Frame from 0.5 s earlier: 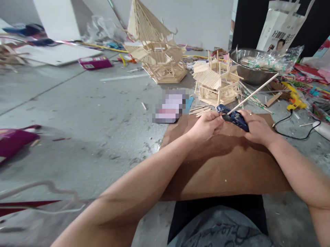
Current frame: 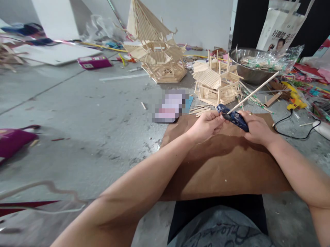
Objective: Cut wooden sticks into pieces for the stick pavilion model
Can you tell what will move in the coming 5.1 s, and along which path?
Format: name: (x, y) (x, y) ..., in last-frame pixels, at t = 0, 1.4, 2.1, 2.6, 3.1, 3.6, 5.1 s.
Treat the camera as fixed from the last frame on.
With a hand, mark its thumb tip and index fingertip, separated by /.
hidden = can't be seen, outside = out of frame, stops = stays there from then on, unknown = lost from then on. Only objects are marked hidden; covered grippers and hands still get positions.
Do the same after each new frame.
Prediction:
blue-handled cutting pliers: (234, 118) (238, 132) (240, 133) (240, 132) (242, 122) (243, 113) (243, 113)
long wooden stick: (251, 95) (236, 109) (236, 110) (237, 101) (237, 101) hidden (229, 116)
left hand: (229, 117)/(226, 124) (221, 125)/(220, 128) (221, 126)/(219, 129) (219, 123)/(219, 127) (219, 112)/(219, 115) (221, 116)/(223, 115) (230, 129)/(228, 134)
right hand: (242, 129)/(237, 113) (241, 140)/(244, 144) (238, 140)/(242, 145) (238, 139)/(242, 141) (243, 130)/(246, 114) unknown

